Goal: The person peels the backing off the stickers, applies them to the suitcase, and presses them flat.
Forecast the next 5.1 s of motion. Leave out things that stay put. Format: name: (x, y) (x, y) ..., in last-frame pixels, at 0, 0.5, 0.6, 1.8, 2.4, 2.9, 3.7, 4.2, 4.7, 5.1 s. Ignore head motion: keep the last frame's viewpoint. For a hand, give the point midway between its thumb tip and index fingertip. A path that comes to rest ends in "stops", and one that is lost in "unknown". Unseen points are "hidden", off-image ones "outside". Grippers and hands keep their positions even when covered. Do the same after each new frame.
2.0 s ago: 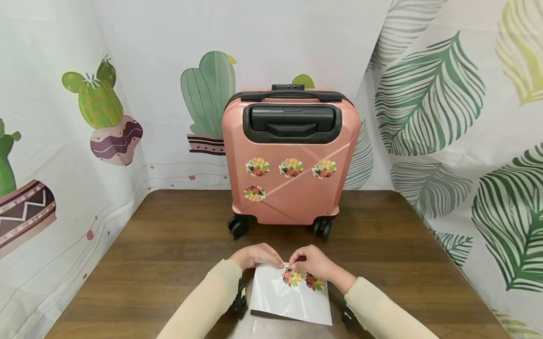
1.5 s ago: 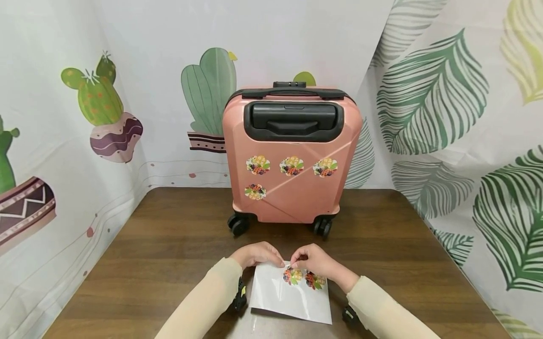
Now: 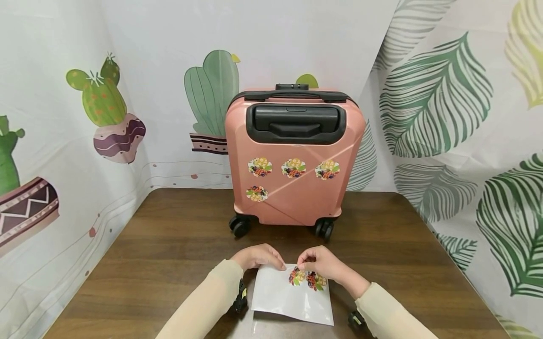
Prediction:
round fruit-print sticker: (298, 276) (299, 275) (298, 275) (301, 276) (301, 251) (294, 233) (290, 207) (290, 200) stops
right hand: (299, 268) (300, 267) (300, 267) (303, 266) (309, 246) (304, 230) (301, 207) (301, 201) stops

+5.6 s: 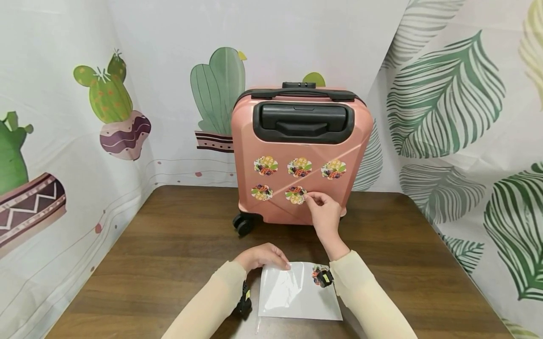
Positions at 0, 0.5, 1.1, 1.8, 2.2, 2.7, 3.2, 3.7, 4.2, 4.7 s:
right hand: (307, 195) (306, 194) (307, 195) (310, 197) (308, 199) (312, 215) (313, 235) (314, 259) (322, 268) (324, 271)

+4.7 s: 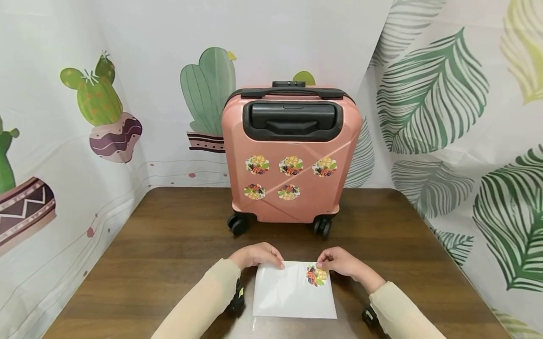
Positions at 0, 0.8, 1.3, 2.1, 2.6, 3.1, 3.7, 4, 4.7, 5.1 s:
left hand: (283, 269) (299, 266) (303, 268) stops
right hand: (318, 269) (318, 269) (318, 269) (310, 267) (307, 267) (307, 266) (311, 268) stops

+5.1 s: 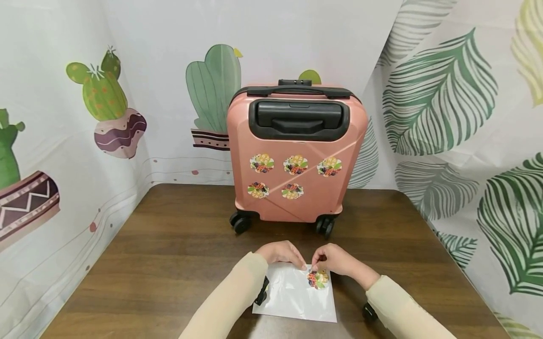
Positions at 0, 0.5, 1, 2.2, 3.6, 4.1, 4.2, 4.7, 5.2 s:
round fruit-print sticker: (318, 279) (317, 278) (319, 277) (322, 276) (327, 275) (328, 272) (328, 271) (327, 265) (323, 251)
right hand: (314, 270) (316, 269) (319, 269) (324, 268) (330, 266) (330, 264) (330, 263) (332, 258) (331, 245)

